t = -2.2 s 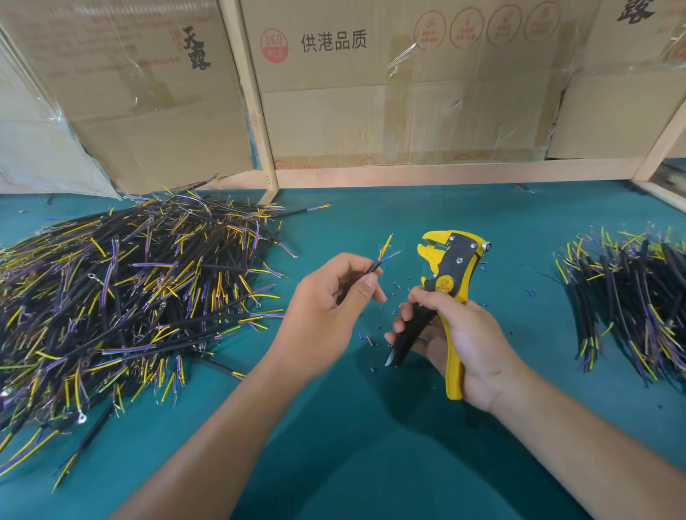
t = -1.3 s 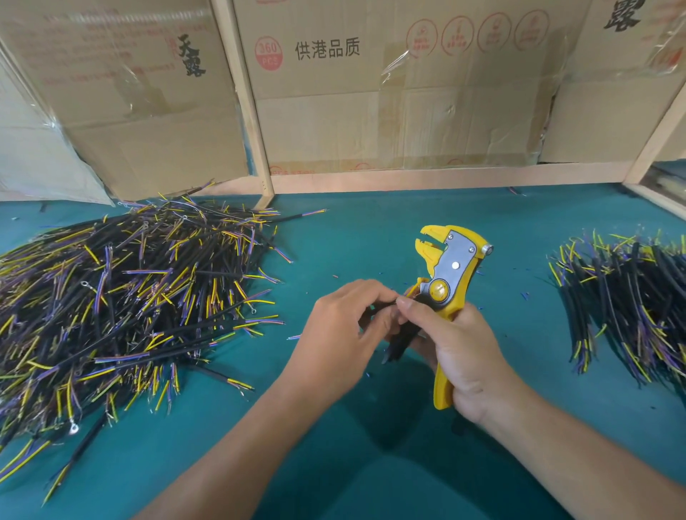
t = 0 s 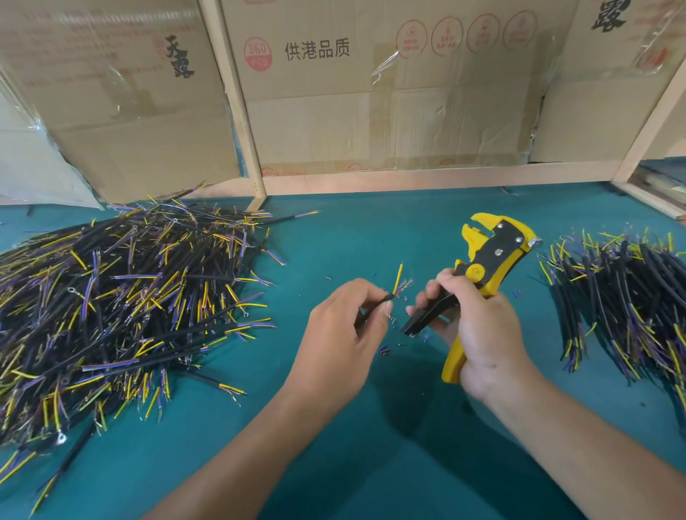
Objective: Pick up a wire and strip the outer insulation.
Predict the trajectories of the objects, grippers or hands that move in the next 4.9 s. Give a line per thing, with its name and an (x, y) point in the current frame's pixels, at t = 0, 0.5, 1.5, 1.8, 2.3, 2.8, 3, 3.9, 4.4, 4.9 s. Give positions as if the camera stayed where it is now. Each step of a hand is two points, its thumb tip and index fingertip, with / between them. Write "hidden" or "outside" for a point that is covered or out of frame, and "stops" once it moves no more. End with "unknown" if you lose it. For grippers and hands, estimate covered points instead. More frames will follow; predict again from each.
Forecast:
yellow and black wire stripper: (474, 279) (448, 288) (442, 293) (442, 294) (443, 289) (442, 288) (440, 287) (422, 302) (422, 302) (428, 298)
short black cable with coloured cores: (371, 311) (374, 313) (365, 305) (365, 306) (363, 300) (322, 284) (315, 277) (355, 269) (348, 307) (345, 312)
left hand: (384, 302)/(384, 314) (388, 309)/(391, 316) (384, 290)/(398, 294) (378, 294)/(389, 291) (371, 292)/(385, 288) (298, 257)/(297, 259) (286, 253)/(284, 257) (360, 286)/(359, 280) (380, 303)/(378, 314) (378, 301)/(378, 320)
right hand: (437, 273)/(436, 287) (406, 290)/(407, 305) (402, 295)/(403, 313) (401, 295)/(400, 309) (401, 285)/(396, 302) (403, 291)/(377, 287) (409, 290)/(387, 292) (388, 314)/(387, 318) (387, 314)/(384, 321) (383, 311)/(386, 311)

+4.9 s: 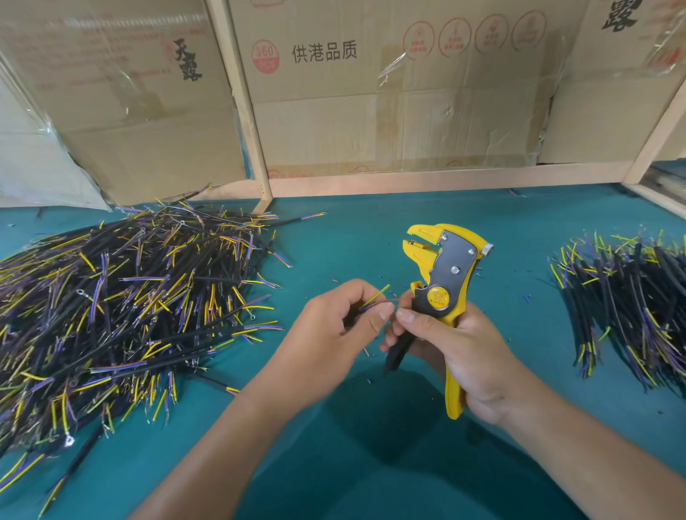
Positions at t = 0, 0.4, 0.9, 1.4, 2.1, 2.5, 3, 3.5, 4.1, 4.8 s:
yellow and black wire stripper: (438, 301) (438, 303) (417, 323) (421, 327) stops
short black cable with coloured cores: (354, 315) (335, 306) (320, 318) (328, 324) (333, 329) (330, 331) (328, 323) stops
left hand: (387, 304)/(388, 323) (369, 293)/(364, 308) (342, 271)/(344, 286) (350, 271)/(351, 285) (347, 275)/(352, 295) (348, 277)/(353, 297) (345, 277)/(351, 295) (343, 279)/(347, 299) (341, 280)/(355, 299) (342, 288)/(344, 302)
right hand: (393, 314)/(396, 314) (395, 315)/(392, 319) (384, 347)/(379, 352) (383, 345)/(387, 365) (388, 339)/(390, 372) (388, 338)/(393, 374) (389, 333)/(397, 371) (399, 328)/(388, 371) (396, 328)/(397, 374) (394, 332)/(394, 377)

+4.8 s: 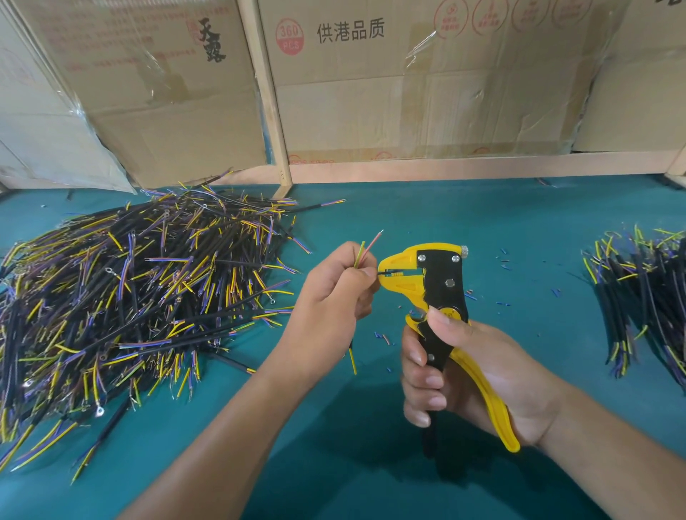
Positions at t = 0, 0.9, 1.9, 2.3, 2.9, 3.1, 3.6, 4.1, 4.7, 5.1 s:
yellow and black wire stripper: (447, 321) (450, 319) (440, 316) (439, 323) (442, 317) (502, 291) (449, 320) (450, 318) (449, 324) (449, 332)
short black cable with coloured cores: (352, 311) (353, 308) (329, 283) (328, 287) (326, 288) (258, 274) (326, 289) (335, 296) (343, 307) (341, 310)
left hand: (367, 274)/(369, 288) (369, 263)/(364, 285) (357, 270)/(339, 293) (359, 272)/(342, 297) (361, 277)/(344, 301) (287, 244)/(278, 270) (339, 277)/(345, 290) (355, 284)/(354, 296) (363, 290)/(363, 315) (364, 291)/(357, 318)
right hand: (421, 319)/(419, 366) (414, 323)/(429, 367) (417, 312)/(427, 360) (417, 328)/(419, 367) (428, 316)/(433, 362) (487, 277)/(483, 325) (433, 318)/(411, 353) (434, 313)/(411, 346) (432, 324)/(408, 361) (435, 337)/(407, 374)

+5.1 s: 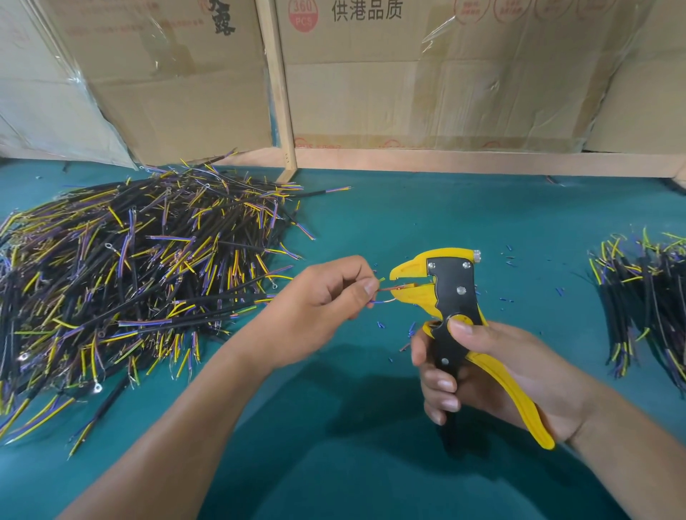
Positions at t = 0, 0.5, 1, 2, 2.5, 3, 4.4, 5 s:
yellow and black wire stripper: (459, 325) (461, 328) (458, 331) (458, 318) (458, 322) (461, 324) (453, 307) (450, 300)
short black cable with coloured cores: (348, 298) (356, 294) (357, 295) (349, 284) (344, 300) (346, 302) (343, 285) (350, 287)
left hand: (373, 280)/(364, 306) (379, 282)/(375, 302) (378, 283)/(376, 301) (372, 264)/(365, 294) (367, 284)/(357, 317) (364, 288)/(353, 318) (363, 270)/(359, 292) (376, 277)/(366, 299)
right hand: (446, 330)/(413, 365) (444, 333)/(413, 367) (439, 338)/(415, 375) (435, 323)/(441, 366) (455, 345)/(449, 376) (434, 357)/(440, 374) (436, 308)/(401, 329) (435, 296)/(400, 318)

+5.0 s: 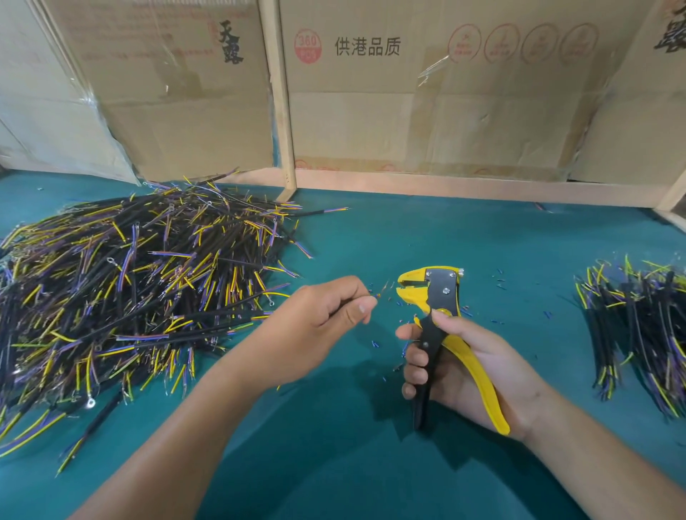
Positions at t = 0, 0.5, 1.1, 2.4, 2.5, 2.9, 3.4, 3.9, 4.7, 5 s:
short black cable with coloured cores: (345, 307) (439, 324) hidden hidden hidden hidden hidden hidden hidden hidden
short black cable with coloured cores: hidden hidden hidden (306, 298) (303, 299) (339, 306) (349, 304) (353, 307) (339, 307) (342, 307)
left hand: (371, 298)/(360, 319) (454, 249)/(465, 275) (452, 229)/(456, 258) (327, 254)/(313, 268) (316, 248)/(313, 265) (338, 263)/(344, 259) (349, 264)/(346, 260) (363, 272)/(368, 250) (334, 265)/(329, 268) (337, 263)/(335, 266)
right hand: (426, 317)/(392, 338) (423, 307)/(413, 326) (422, 309)/(397, 334) stops

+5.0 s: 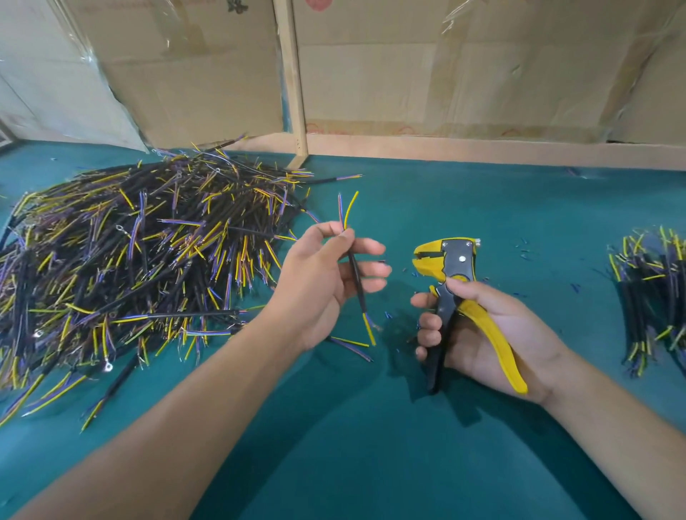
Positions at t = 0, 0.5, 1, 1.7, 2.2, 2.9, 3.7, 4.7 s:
yellow and black wire stripper: (457, 289) (456, 288) (457, 287) (452, 307) (468, 307) (477, 308) (477, 306) (483, 304)
short black cable with coloured cores: (355, 277) (348, 256) (347, 255) (360, 255) (367, 262) (369, 262) (370, 262) (373, 257)
left hand: (350, 231)/(348, 234) (367, 237)/(384, 223) (361, 238)/(388, 242) (387, 235)/(388, 240) (395, 241)/(389, 249) (400, 242)/(390, 248) (398, 243)/(393, 251) (395, 244)/(397, 252)
right hand: (442, 285)/(409, 306) (439, 282)/(409, 306) (440, 285)/(410, 306) (424, 325)/(404, 332) (437, 318)/(421, 340) (449, 309)/(434, 346) (451, 307)/(431, 345) (462, 298)/(432, 342)

